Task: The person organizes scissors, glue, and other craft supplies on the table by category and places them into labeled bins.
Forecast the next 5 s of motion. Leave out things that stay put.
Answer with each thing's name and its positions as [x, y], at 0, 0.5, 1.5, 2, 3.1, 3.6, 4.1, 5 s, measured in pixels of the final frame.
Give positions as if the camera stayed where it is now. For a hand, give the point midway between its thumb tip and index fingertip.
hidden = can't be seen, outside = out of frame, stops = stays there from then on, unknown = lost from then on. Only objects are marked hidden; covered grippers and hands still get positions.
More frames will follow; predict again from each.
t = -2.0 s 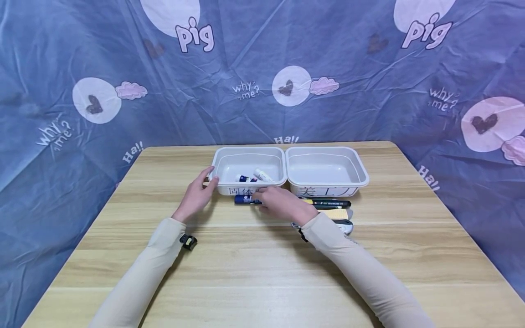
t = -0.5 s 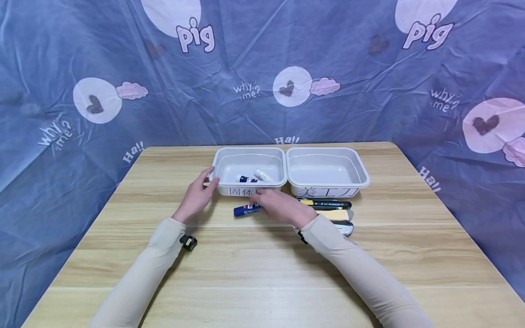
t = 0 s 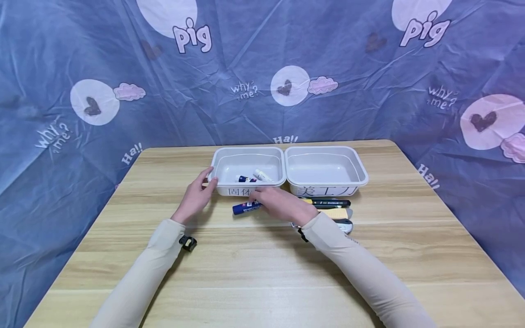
blue glue stick: [248, 207] [248, 204] [249, 191] [252, 185] [266, 173] [269, 175] stops
right hand: [260, 205] [260, 205] [264, 191] [266, 186] [281, 176] stops

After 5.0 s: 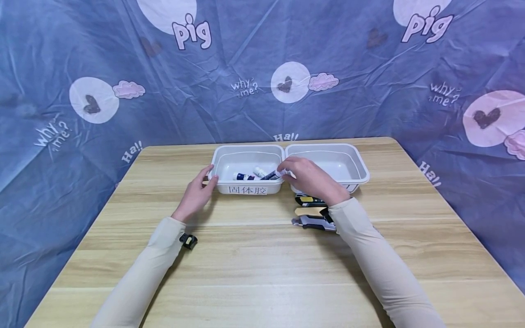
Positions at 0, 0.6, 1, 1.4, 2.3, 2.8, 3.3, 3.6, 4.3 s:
right hand: [285, 176] [282, 183] [279, 184] [280, 183] [315, 198] [336, 216] [343, 227] stops

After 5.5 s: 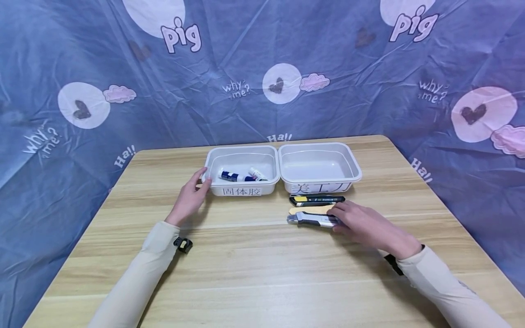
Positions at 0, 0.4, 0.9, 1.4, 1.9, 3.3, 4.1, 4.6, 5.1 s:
white and black utility knife: [317, 219] [317, 212] [318, 198] [319, 189] [321, 178] [312, 164] [312, 167] stops
right hand: [338, 224] [338, 215] [338, 201] [341, 193] [340, 183] [329, 166] [329, 168] stops

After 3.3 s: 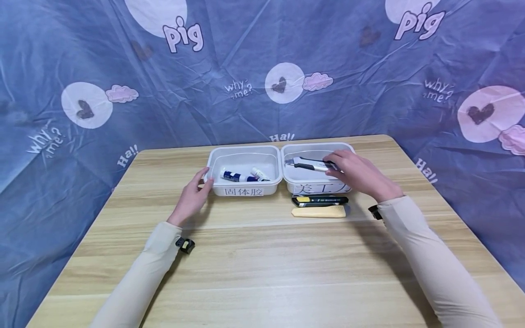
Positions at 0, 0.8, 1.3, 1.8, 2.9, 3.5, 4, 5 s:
white and black utility knife: [315, 165] [315, 168] [315, 170] [315, 171] [314, 177] stops
right hand: [332, 167] [332, 169] [333, 171] [332, 171] [332, 169] [330, 168] [331, 170] [333, 184]

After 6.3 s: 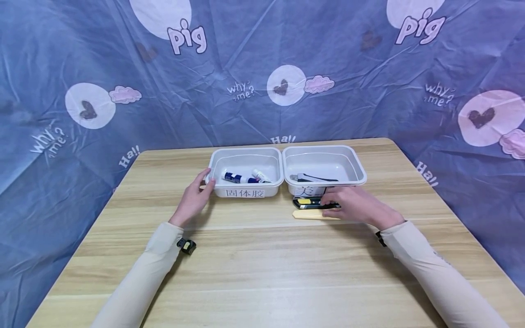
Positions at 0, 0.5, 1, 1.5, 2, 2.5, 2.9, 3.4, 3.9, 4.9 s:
pale yellow utility knife: [319, 214] [319, 214] [319, 214] [318, 216] [319, 216] [319, 214] [319, 208] [316, 195] [315, 182] [314, 165]
right hand: [328, 213] [328, 217] [326, 220] [323, 221] [324, 221] [324, 220] [327, 213] [323, 200] [322, 186] [320, 168]

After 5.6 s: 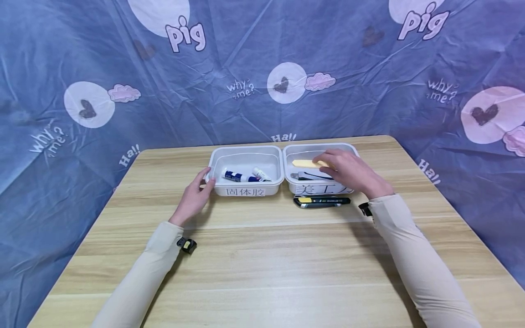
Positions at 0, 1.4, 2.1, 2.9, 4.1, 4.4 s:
right hand: [323, 167] [324, 171] [325, 171] [330, 178] [324, 201] [323, 201]

